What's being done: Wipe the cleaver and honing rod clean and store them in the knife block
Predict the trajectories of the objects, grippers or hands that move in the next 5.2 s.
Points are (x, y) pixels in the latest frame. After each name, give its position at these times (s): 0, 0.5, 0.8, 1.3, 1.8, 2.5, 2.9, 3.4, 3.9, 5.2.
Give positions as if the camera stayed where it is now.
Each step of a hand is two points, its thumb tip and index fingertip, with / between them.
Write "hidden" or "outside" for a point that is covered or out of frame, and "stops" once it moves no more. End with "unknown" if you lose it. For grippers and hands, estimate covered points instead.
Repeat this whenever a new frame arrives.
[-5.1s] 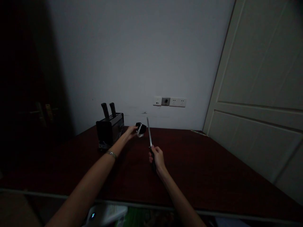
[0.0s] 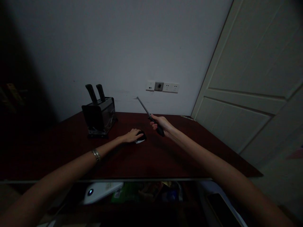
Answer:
black and white cloth: (141, 137) (140, 137) (140, 136) (140, 136) (150, 127) (151, 126) (149, 126) (147, 128) (152, 126) (149, 125)
left hand: (143, 135)/(142, 134) (138, 136)/(141, 134) (134, 140)/(140, 138) (136, 138)/(137, 137) (146, 131)/(148, 127) (149, 130)/(150, 127) (148, 128)/(150, 125) (146, 129)/(148, 127) (149, 130)/(151, 127) (148, 129)/(150, 126)
right hand: (151, 115)/(152, 118) (156, 117)/(155, 123) (153, 125)/(153, 124) (151, 129)/(152, 125) (148, 132)/(148, 130) (147, 132)/(148, 131) (146, 132)/(146, 130) (145, 132)/(146, 131) (148, 132)/(149, 127) (147, 132)/(151, 132)

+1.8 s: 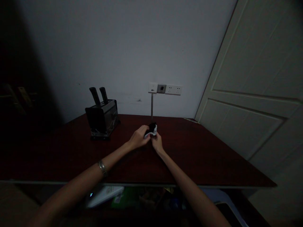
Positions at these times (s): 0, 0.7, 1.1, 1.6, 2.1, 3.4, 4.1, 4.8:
honing rod with black handle: (152, 117) (149, 117) (153, 118) (149, 120) (149, 118) (147, 120) (151, 121) (146, 120)

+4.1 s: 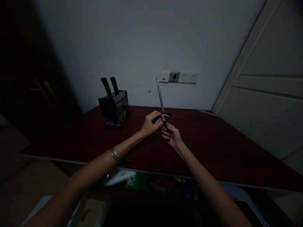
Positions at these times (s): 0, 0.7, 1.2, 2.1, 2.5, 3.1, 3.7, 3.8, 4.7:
honing rod with black handle: (163, 110) (157, 110) (161, 109) (160, 110) (159, 109) (160, 111) (165, 109) (165, 109) (154, 100)
black and white cloth: (162, 118) (161, 119) (163, 118) (163, 119) (162, 117) (159, 118) (155, 117) (154, 116) (151, 130)
left hand: (162, 120)/(164, 118) (160, 121)/(162, 120) (163, 120)/(165, 119) (162, 121)/(164, 120) (161, 120)/(164, 119) (159, 118)/(161, 119) (155, 115)/(155, 118) (154, 117)/(155, 118) (146, 128)/(156, 125)
right hand: (166, 125)/(165, 125) (161, 125)/(163, 125) (163, 124)/(163, 124) (164, 122)/(163, 126) (161, 124)/(164, 125) (164, 124)/(164, 125) (168, 121)/(163, 123) (168, 121)/(162, 123) (153, 109)/(150, 112)

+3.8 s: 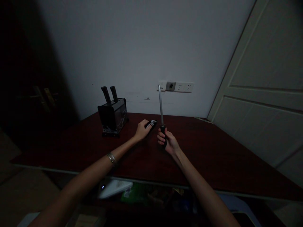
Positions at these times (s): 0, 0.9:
honing rod with black handle: (162, 117) (151, 110)
black and white cloth: (152, 124) (148, 139)
left hand: (151, 125)/(152, 126) (143, 137)/(153, 134)
right hand: (165, 129)/(160, 131) (150, 118)/(147, 120)

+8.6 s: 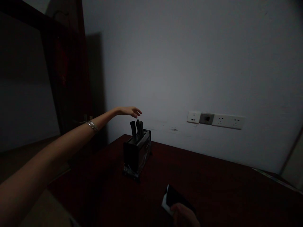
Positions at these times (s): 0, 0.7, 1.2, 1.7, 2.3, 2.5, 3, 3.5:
black and white cloth: (176, 202) (181, 208) (186, 202) (291, 226) outside outside outside outside
left hand: (137, 118)/(142, 115) (187, 210)/(188, 203) (186, 207)/(185, 202) outside/(291, 214) outside outside outside outside
right hand: (178, 204)/(171, 211) (212, 215)/(206, 210) outside outside/(278, 221) outside outside outside outside

